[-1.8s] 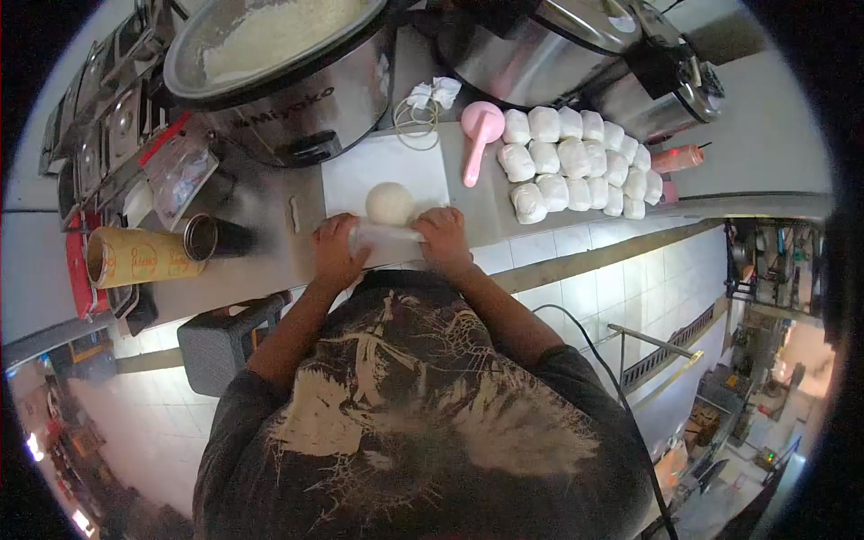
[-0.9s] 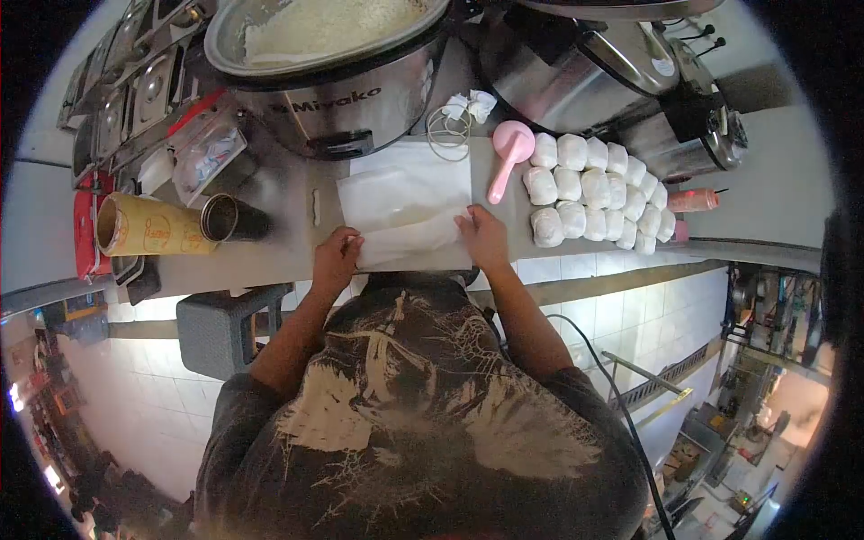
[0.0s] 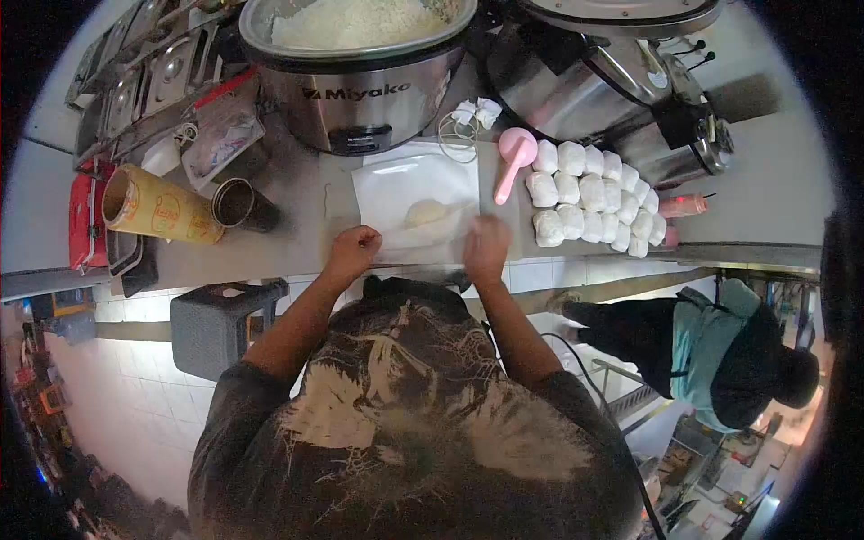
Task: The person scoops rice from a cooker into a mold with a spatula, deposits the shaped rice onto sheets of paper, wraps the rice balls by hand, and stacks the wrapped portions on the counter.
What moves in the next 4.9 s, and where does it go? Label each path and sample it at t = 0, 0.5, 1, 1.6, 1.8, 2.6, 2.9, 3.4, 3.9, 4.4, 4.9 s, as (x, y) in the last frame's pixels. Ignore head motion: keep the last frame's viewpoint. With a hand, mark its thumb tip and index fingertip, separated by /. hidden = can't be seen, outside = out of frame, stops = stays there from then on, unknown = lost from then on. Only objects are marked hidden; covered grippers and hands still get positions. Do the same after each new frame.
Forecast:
white paper wrapper with rice ball: (420, 216) (425, 210) (424, 227) (411, 239) (413, 238) (426, 225) (427, 224) (423, 228) (422, 221) (421, 225) (424, 228)
left hand: (380, 241)/(375, 238) (373, 180)/(370, 171) (379, 237)/(385, 229) (453, 257)/(449, 240) (458, 272)/(451, 244) (429, 252)/(409, 223) (416, 256)/(397, 228) (414, 252)/(403, 224) (404, 222)/(394, 208) (399, 245)/(398, 228) (404, 257)/(406, 240)
right hand: (468, 233)/(473, 221) (436, 251)/(435, 228) (466, 208)/(442, 195) (446, 231)/(429, 217) (443, 225)/(431, 213) (441, 246)/(438, 210) (442, 249)/(453, 204) (441, 255)/(440, 210) (441, 211)/(442, 199) (446, 224)/(446, 214) (455, 244)/(446, 232)

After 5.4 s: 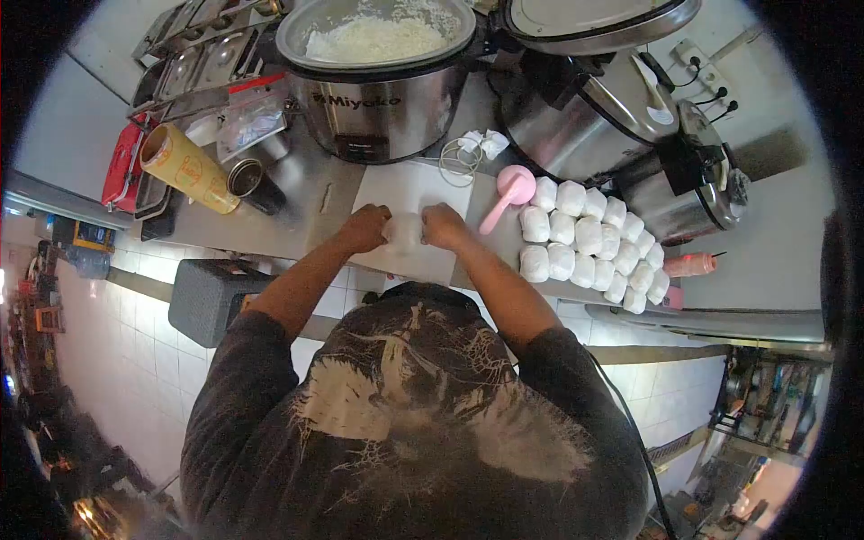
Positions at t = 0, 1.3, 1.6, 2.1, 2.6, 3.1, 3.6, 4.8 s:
white paper wrapper with rice ball: (404, 232) (437, 284) (451, 270) (454, 248) (458, 264) (543, 216) (561, 231) hidden
pink rice mold scoop: (513, 190) (513, 190) (513, 190) (513, 190) (513, 190) (513, 190) (513, 190) (390, 8)
white rice spatula: hidden hidden hidden hidden hidden hidden (351, 42) outside
left hand: (385, 244)/(385, 222) (426, 294)/(436, 269) (437, 257)/(436, 234) (465, 257)/(462, 229) (484, 282)/(488, 256) (425, 282)/(425, 273) (327, 133)/(333, 124) (283, 3)/(276, 5)
right hand: (422, 240)/(426, 224) (465, 282)/(447, 269) (493, 271)/(465, 249) (477, 262)/(488, 237) (496, 292)/(502, 264) (561, 223)/(579, 219) (564, 210)/(571, 205) outside

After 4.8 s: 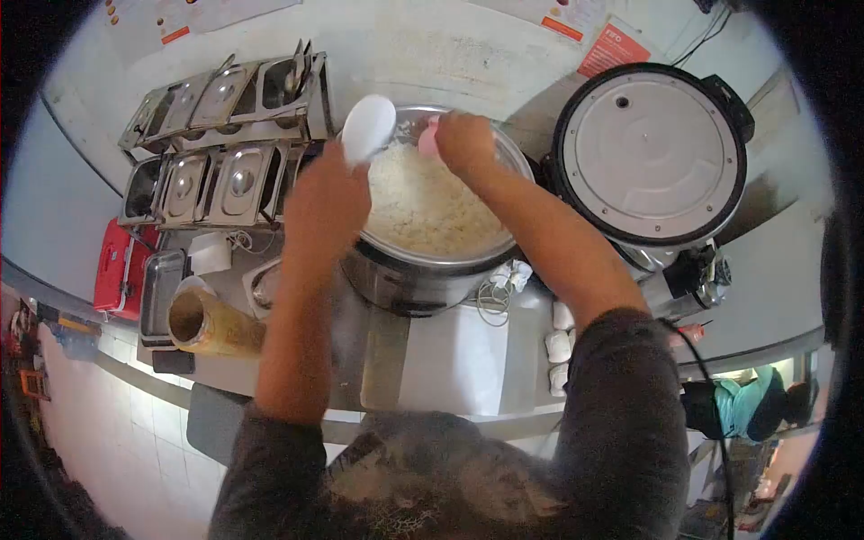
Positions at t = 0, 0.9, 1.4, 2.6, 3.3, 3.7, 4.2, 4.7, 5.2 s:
pink rice mold scoop: (431, 139) (436, 236) (444, 180) (490, 198) (503, 204) (488, 197) (485, 204) (477, 201) (482, 196)
white rice spatula: (367, 131) (375, 255) (350, 245) (396, 210) (507, 199) (494, 185) (493, 197) (420, 198) (429, 173)
left hand: (354, 164)/(338, 157) (378, 284)/(370, 277) (352, 275)/(358, 271) (382, 267)/(374, 251) (484, 235)/(484, 209) (459, 211)/(477, 186) (467, 217)/(484, 202) (415, 198)/(432, 182) (414, 206)/(420, 180)
right hand: (450, 135)/(454, 131) (455, 232)/(455, 226) (469, 181)/(460, 165) (521, 225)/(512, 231) (521, 255)/(514, 244) (520, 245)/(508, 229) (518, 253)/(503, 242) (517, 257)/(509, 242) (515, 254)/(510, 234)

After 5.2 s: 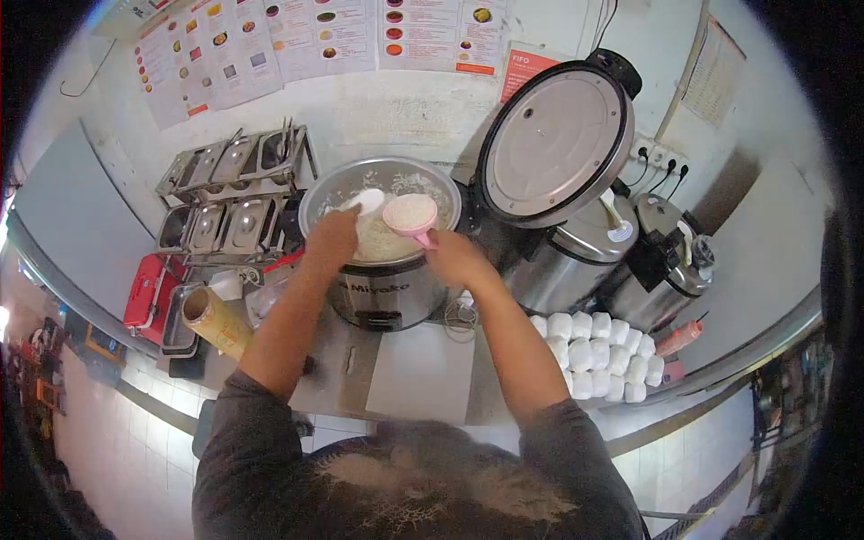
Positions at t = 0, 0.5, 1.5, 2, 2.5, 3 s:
pink rice mold scoop: (412, 216) (436, 337) (488, 348) stops
white rice spatula: (365, 202) (338, 244) stops
molded rice portion: (409, 212) (432, 335) (421, 373) stops
left hand: (350, 224)/(357, 208) (382, 324)/(371, 324) (365, 539)/(361, 535) (340, 514)/(336, 508) (342, 481)/(342, 477) (376, 467)/(378, 470)
right hand: (430, 252)/(430, 239) (464, 359)/(456, 338) (434, 432)/(430, 426) (404, 473)/(413, 471) (445, 478)/(445, 479) (465, 497)/(462, 492)

